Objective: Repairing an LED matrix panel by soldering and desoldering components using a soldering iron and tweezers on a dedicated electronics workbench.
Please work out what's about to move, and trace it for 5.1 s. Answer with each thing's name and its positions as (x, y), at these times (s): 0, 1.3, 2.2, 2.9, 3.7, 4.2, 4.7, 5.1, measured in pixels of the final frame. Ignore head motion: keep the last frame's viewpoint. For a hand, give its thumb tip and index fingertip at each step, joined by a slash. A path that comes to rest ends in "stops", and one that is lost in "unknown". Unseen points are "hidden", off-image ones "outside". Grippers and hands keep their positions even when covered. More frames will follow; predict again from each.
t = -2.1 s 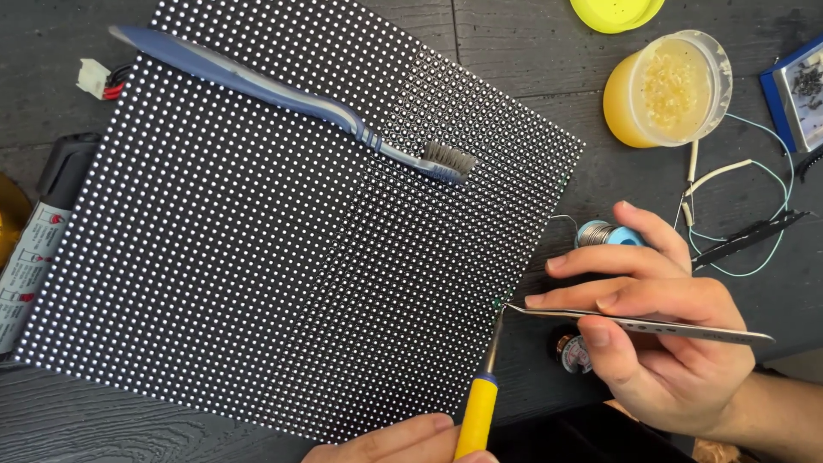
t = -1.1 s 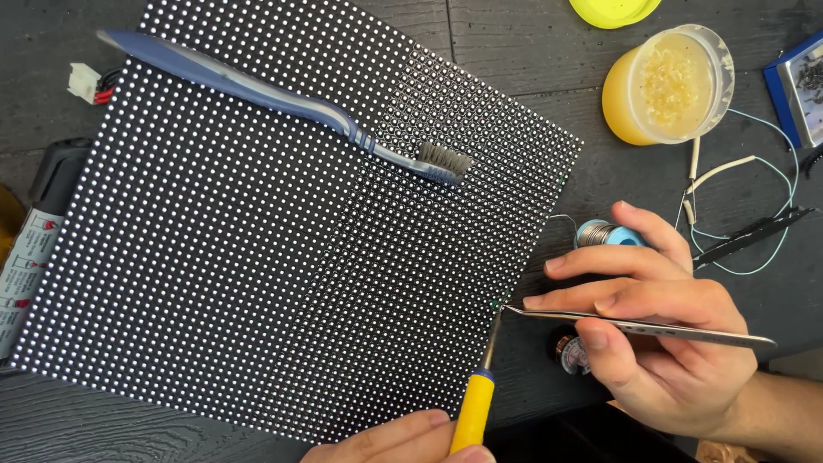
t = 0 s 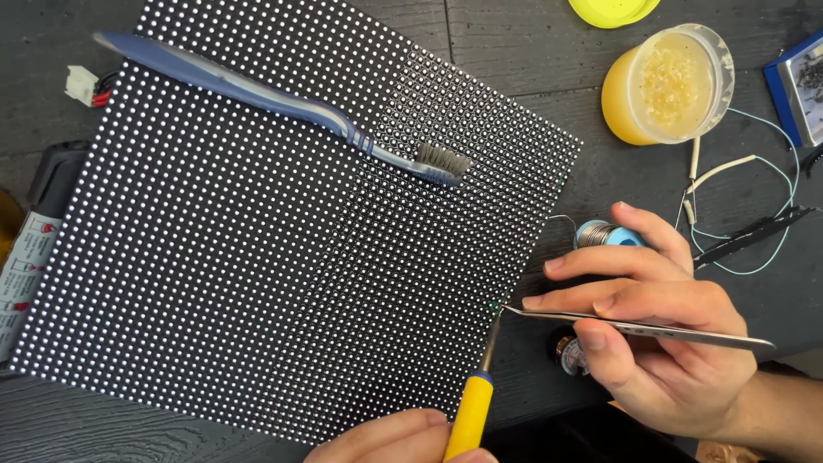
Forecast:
left hand: (468, 444)/(482, 444) (454, 459)/(483, 437) (458, 454)/(482, 435) (469, 453)/(485, 439) stops
right hand: (579, 323)/(542, 315) (579, 319)/(545, 316) (582, 322)/(552, 332) (580, 322)/(547, 330) (578, 321)/(549, 331) (578, 320)/(551, 334) (578, 320)/(547, 320) (578, 320)/(547, 324)

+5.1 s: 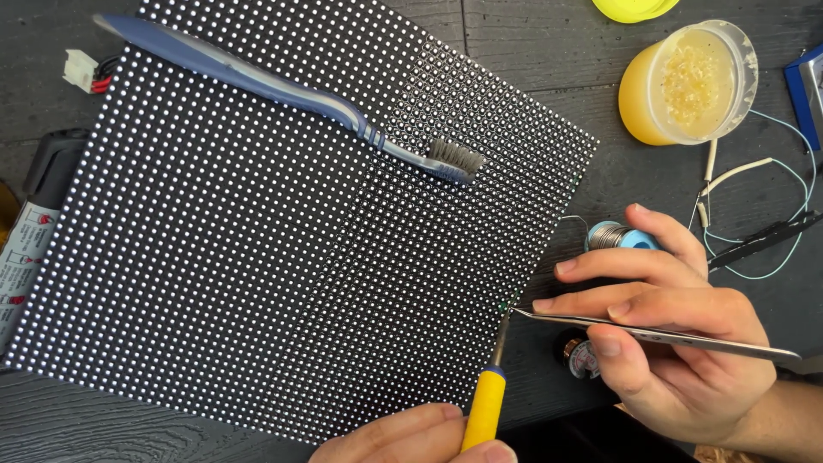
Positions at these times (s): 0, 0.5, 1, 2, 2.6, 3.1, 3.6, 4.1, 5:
left hand: (474, 462)/(498, 441) (473, 460)/(498, 443) (468, 452)/(493, 442) (480, 456)/(498, 439) (471, 462)/(502, 444) (473, 460)/(500, 442) (483, 449)/(494, 440) (485, 449)/(495, 439) (478, 462)/(498, 440)

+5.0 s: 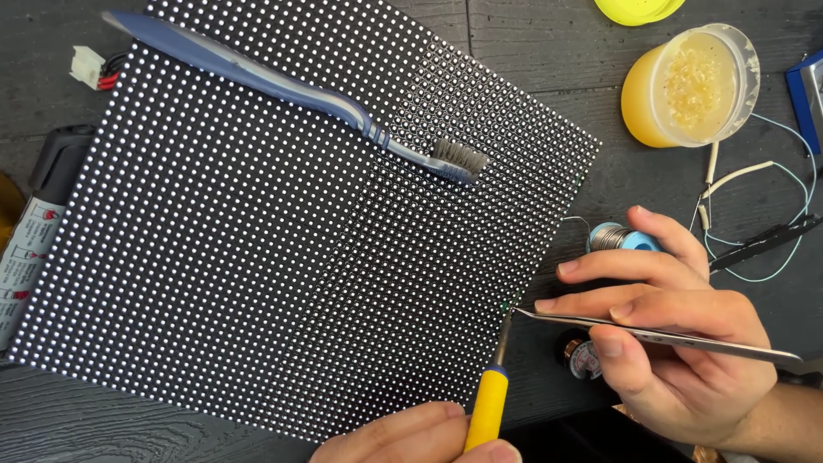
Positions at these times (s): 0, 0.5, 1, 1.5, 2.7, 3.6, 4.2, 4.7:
yellow and blue soldering iron: (487, 408) (484, 413) (482, 414) (485, 413) (479, 442) outside (466, 457) (455, 430)
curved metal tweezers: (657, 336) (656, 335) (655, 336) (656, 338) (734, 402) (733, 365) hidden hidden
light blue spool of solder wire: (624, 240) (624, 240) (624, 240) (624, 240) (624, 240) (624, 240) (682, 316) (618, 312)
left hand: (480, 462)/(501, 441) (484, 450)/(494, 444) (492, 446)/(488, 441) (491, 449)/(495, 440) outside outside outside outside
right hand: (596, 326)/(556, 319) (595, 327)/(555, 320) (593, 328)/(554, 317) (597, 330)/(557, 322) (696, 395)/(731, 376) (675, 361)/(734, 263) (622, 338)/(637, 335) (542, 326)/(563, 327)

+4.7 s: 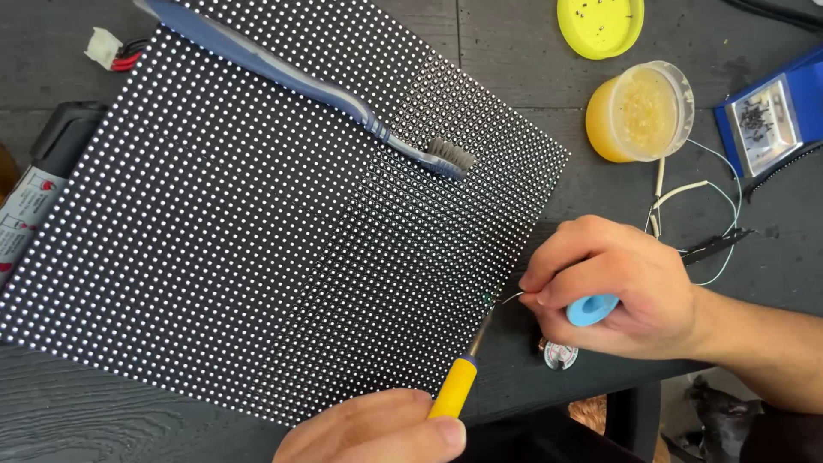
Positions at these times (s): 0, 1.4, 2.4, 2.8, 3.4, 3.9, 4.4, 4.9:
left hand: (424, 462)/(455, 429) (438, 438)/(458, 415) (434, 439)/(459, 411) (434, 441)/(458, 413) (439, 438)/(460, 413) (436, 441)/(462, 416) (438, 443)/(460, 415) (436, 449)/(460, 419)
right hand: (526, 305)/(546, 302) (511, 297)/(538, 299) (510, 298)/(535, 299) (509, 300)/(534, 301) (516, 297)/(548, 296) (515, 307)/(561, 297) stops

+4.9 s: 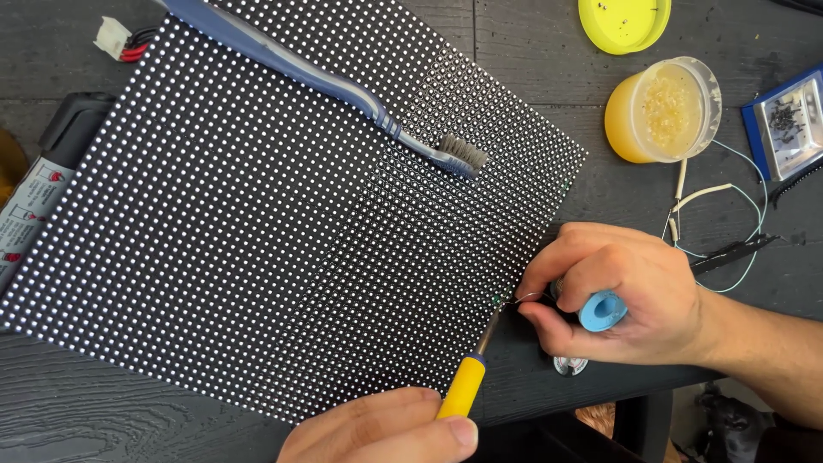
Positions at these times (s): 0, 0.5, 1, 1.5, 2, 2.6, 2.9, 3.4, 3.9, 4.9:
yellow and blue soldering iron: (462, 390) (457, 416) outside hidden hidden outside outside (484, 436) (470, 422) (473, 400)
curved metal tweezers: hidden hidden (669, 320) (669, 320) (669, 320) (685, 315) outside outside (771, 323) (673, 354)
light blue spool of solder wire: (593, 306) (634, 311) (702, 231) (666, 245) (659, 230) (658, 204) stops
small black spool of copper wire: (568, 364) (568, 364) (568, 364) (568, 364) (568, 364) (568, 364) (568, 364) (568, 364) (568, 364) (600, 287)
left hand: (443, 459)/(469, 428) outside/(464, 456) unknown
right hand: (523, 312)/(571, 304) (569, 319)/(604, 313) (657, 284)/(689, 231) (658, 320)/(665, 255) (699, 317)/(711, 258) (746, 353)/(739, 327) outside (798, 413)/(754, 353) outside (626, 355)/(602, 319)

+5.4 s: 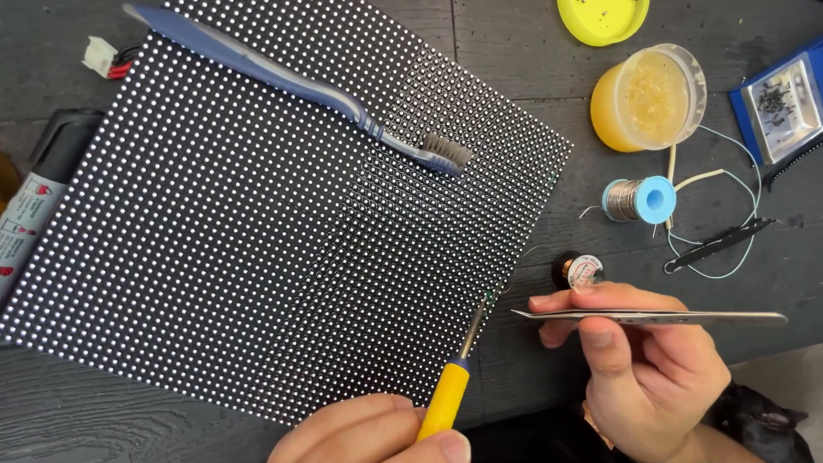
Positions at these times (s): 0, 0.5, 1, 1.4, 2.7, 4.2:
curved metal tweezers: (648, 318) (630, 312) (629, 313) (626, 310) stops
left hand: (438, 456)/(459, 436) (438, 443)/(457, 429) (444, 434)/(461, 427) stops
right hand: (593, 322)/(585, 296) (573, 307)/(578, 290) (576, 306)/(578, 291) (575, 303)/(574, 287) (574, 306)/(574, 290) (570, 308)/(567, 289)

